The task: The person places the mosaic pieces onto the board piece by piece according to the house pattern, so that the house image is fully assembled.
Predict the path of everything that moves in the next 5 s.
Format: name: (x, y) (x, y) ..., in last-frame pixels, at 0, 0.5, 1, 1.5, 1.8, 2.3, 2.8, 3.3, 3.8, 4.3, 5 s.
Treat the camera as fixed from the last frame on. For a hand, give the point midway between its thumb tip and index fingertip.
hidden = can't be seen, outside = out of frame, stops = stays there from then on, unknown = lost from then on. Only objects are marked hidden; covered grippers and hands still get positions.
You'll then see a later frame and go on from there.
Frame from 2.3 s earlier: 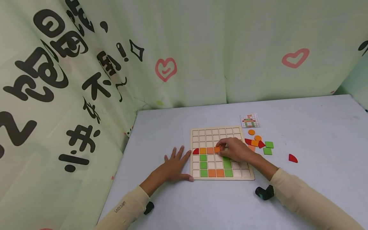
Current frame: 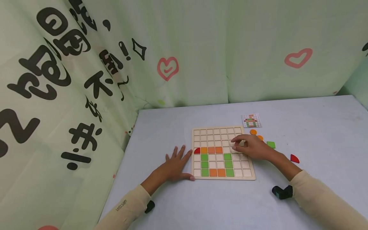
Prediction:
orange square tile: (253, 148) (253, 148) (253, 148) (253, 149) (254, 148) (256, 147) (251, 147) (246, 149) (240, 149) (236, 149) (229, 150)
right hand: (236, 145) (256, 144) (255, 147) (255, 149) (254, 147) (257, 147) (255, 147) (250, 149) (244, 149) (241, 148) (233, 149)

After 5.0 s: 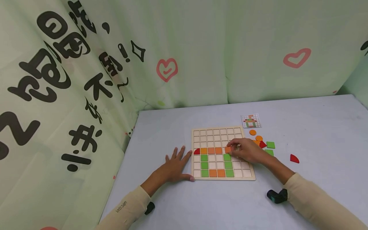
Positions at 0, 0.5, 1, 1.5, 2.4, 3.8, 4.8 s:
right hand: (232, 150) (231, 150) (230, 150) (230, 150) (232, 147) (267, 141) (264, 144)

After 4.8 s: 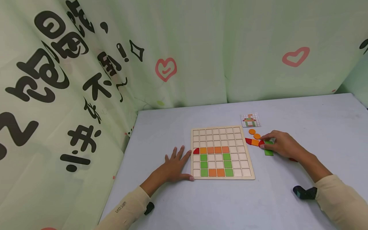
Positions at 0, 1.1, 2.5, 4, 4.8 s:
red quarter-circle tile: (261, 143) (262, 143) (254, 142) (233, 148) (232, 149)
right hand: (263, 143) (263, 144) (258, 144) (236, 149) (237, 149)

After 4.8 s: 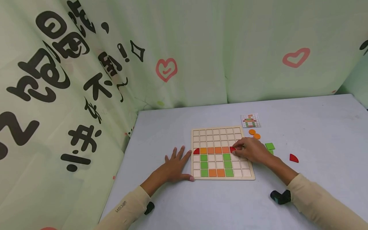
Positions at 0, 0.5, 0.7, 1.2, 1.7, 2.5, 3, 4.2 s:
red quarter-circle tile: (248, 140) (248, 140) (248, 140) (248, 140) (248, 140) (248, 139) (248, 137) (224, 145)
right hand: (237, 150) (237, 149) (238, 149) (254, 143) (251, 140) (250, 139) (248, 138) (228, 145)

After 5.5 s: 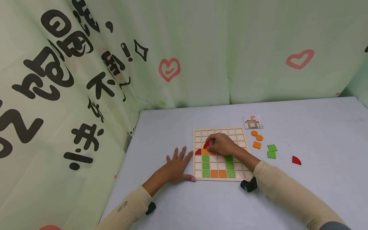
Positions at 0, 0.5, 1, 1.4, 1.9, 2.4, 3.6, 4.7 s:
right hand: (211, 145) (210, 145) (210, 144) (210, 144) (214, 144) (243, 142) (273, 148) (275, 149)

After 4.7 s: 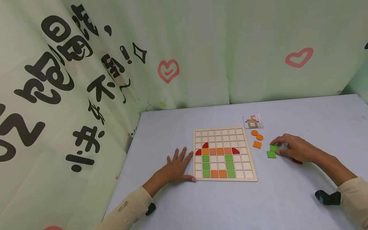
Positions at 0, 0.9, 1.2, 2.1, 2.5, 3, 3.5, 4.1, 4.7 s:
green square tile: (274, 148) (271, 146) (265, 147) (245, 145) (238, 144) (231, 145) (223, 145) (214, 144) (212, 145)
right hand: (276, 148) (271, 147) (266, 147) (248, 147) (242, 145) (234, 145) (227, 145) (217, 143) (216, 144)

